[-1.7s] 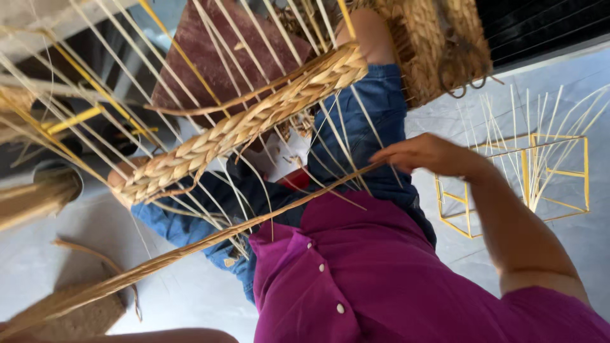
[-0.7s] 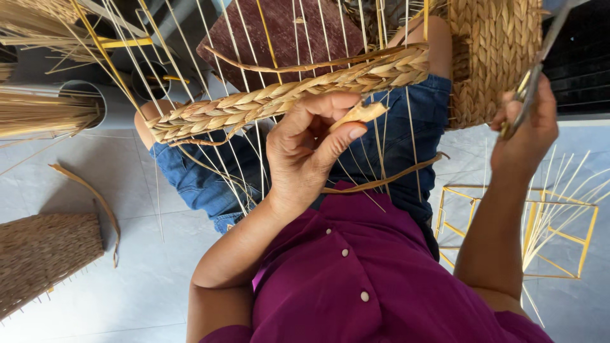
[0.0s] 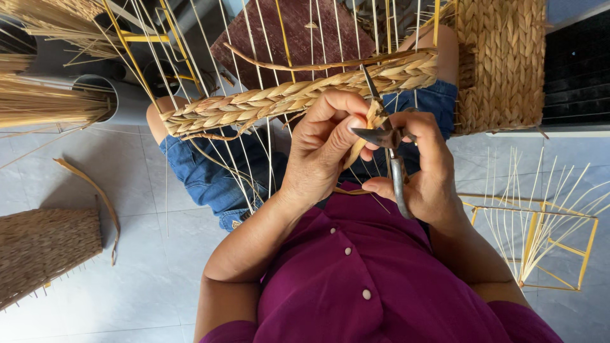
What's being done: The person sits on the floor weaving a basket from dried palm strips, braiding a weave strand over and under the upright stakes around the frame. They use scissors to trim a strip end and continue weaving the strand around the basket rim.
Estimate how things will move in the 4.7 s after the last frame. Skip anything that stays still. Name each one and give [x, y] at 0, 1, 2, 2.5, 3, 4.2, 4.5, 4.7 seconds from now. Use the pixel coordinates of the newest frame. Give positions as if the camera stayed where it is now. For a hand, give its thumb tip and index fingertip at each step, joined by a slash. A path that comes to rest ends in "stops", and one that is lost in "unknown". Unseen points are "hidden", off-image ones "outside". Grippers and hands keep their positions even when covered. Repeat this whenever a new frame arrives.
metal scissors: [391, 141] [402, 142] [432, 127] [521, 103] stops
partly woven basket on yellow wire frame: [297, 95] [297, 95] [297, 95] [297, 95] [297, 95] [295, 114] stops
long dried palm strip: [367, 129] [378, 127] [374, 133] [297, 157] [210, 185] [280, 143] stops
left hand: [355, 126]/[361, 114] [364, 130]/[374, 118] [371, 125]/[384, 110] unknown
right hand: [361, 186]/[395, 121] [365, 182]/[395, 125] [391, 150]/[417, 125] [502, 129]/[533, 104] [398, 100]/[403, 82] [435, 65]/[440, 62] [438, 69]/[441, 69] [434, 71]/[437, 71]

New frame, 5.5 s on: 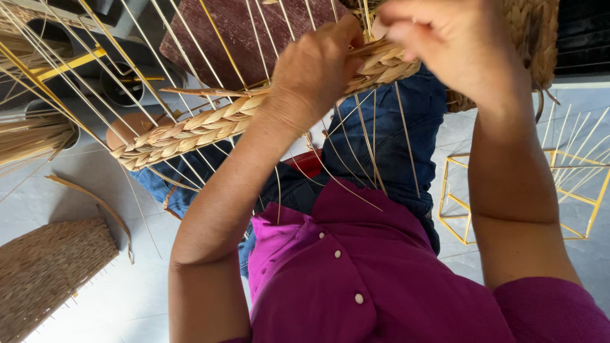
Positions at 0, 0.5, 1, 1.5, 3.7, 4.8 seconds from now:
partly woven basket on yellow wire frame: [262, 108] [257, 107] [270, 103] [278, 98] [271, 92] [261, 103]
long dried palm strip: [367, 51] [351, 65] [305, 101] [296, 123] [277, 121] [186, 145]
left hand: [359, 54]/[351, 34] [368, 95]/[349, 82] unknown
right hand: [392, 25]/[389, 21] [371, 32]/[380, 34] [379, 21]/[376, 26] [369, 24]/[355, 25] [350, 21]/[346, 19] [343, 21]/[347, 19]

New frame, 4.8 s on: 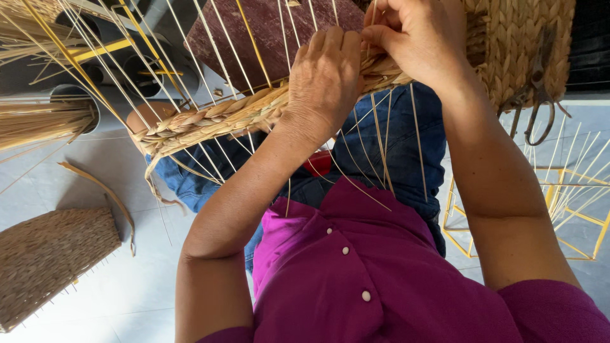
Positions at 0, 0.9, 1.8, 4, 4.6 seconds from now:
partly woven basket on yellow wire frame: [278, 103] [274, 103] [283, 99] [286, 98] [290, 92]
long dried palm strip: [205, 136] [314, 14] [286, 55] [283, 68] hidden
left hand: [354, 64]/[350, 51] [351, 64]/[338, 73] [253, 40]/outside outside [268, 67]/[236, 32]
right hand: [364, 27]/[369, 26] [353, 41]/[356, 37] [346, 43]/[342, 38] [345, 36]/[344, 27] [331, 55]/[326, 44]

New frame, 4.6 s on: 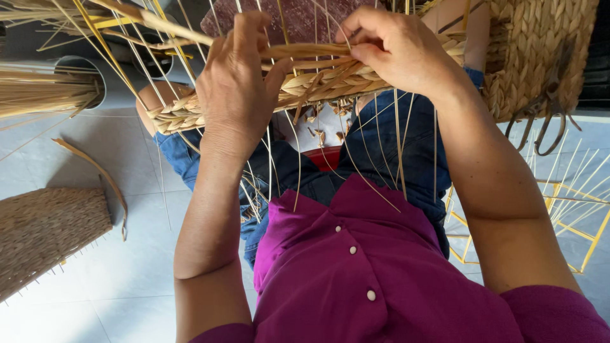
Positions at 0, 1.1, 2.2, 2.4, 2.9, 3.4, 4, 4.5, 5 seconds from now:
left hand: [289, 55]/[262, 14] [317, 64]/[330, 59] [215, 0]/[285, 38] [185, 54]/[229, 45] [315, 72]/[307, 66] [310, 81]/[314, 82] [186, 122]/[198, 117] [312, 79]/[303, 80] [228, 3]/[275, 28]
right hand: [351, 49]/[347, 38] [339, 68]/[337, 57] [344, 40]/[344, 41] [334, 46]/[338, 43] [340, 47]/[345, 40] [339, 45]/[340, 26] [341, 74]/[326, 49] [331, 55]/[339, 47] [344, 41]/[333, 20]

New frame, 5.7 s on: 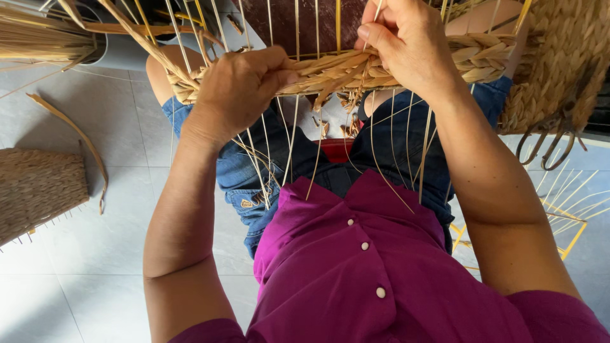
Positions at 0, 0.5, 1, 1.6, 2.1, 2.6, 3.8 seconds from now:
partly woven basket on yellow wire frame: [339, 72] [352, 69] [353, 70] [347, 68] [341, 66] [342, 70] [343, 73]
left hand: [295, 78]/[281, 76] [339, 62]/[344, 53] [335, 57]/[337, 50] [335, 92]/[311, 67] [328, 4]/outside [336, 22]/[345, 7] [330, 114]/[303, 96]

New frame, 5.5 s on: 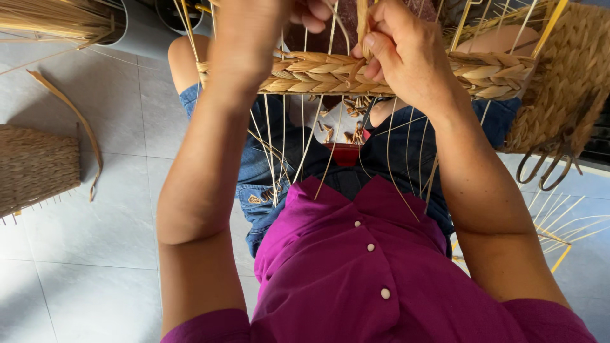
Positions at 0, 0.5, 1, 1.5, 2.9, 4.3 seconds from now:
partly woven basket on yellow wire frame: [360, 74] [360, 75] [361, 77] [362, 78] [362, 73] [337, 69]
left hand: outside [318, 42]/[302, 6] [332, 68]/[304, 55] [336, 50]/[336, 49] [320, 53]/[308, 24] [147, 57]/[145, 50]
right hand: [370, 34]/[369, 26] [360, 38]/[348, 32] [354, 36]/[357, 29] [365, 32]/[352, 24] [334, 37]/[328, 24] unknown

